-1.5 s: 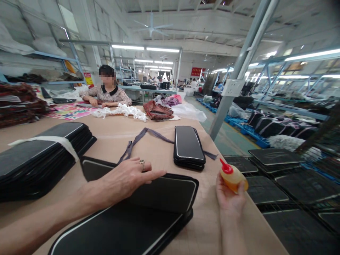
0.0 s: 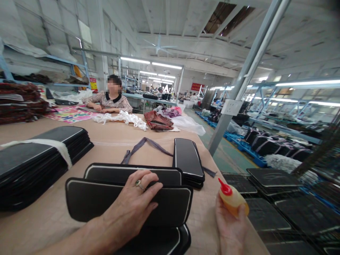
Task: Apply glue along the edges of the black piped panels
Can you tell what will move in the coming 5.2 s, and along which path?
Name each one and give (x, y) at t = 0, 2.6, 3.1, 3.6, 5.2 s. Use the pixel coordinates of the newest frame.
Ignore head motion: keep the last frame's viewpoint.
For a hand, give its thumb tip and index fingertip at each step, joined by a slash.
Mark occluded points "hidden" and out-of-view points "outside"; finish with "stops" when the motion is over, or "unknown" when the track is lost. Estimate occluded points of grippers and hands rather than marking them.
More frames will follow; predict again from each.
black panel with white piping: (129, 203) (132, 227) (133, 225) outside outside
black panel with white piping: (133, 176) (61, 243) stops
left hand: (152, 200)/(163, 189) outside outside outside unknown

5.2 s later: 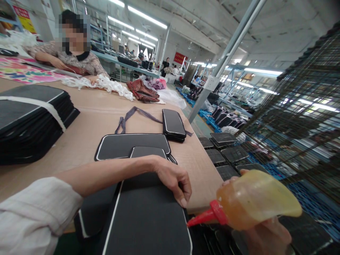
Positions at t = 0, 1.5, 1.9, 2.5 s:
glue bottle with red nozzle: (252, 200) hidden hidden (262, 208)
black panel with white piping: (148, 209) (155, 201) (155, 196) (152, 192)
left hand: (183, 209)/(179, 210) (184, 179)/(179, 179) (182, 173)/(175, 173) (179, 170)/(172, 169)

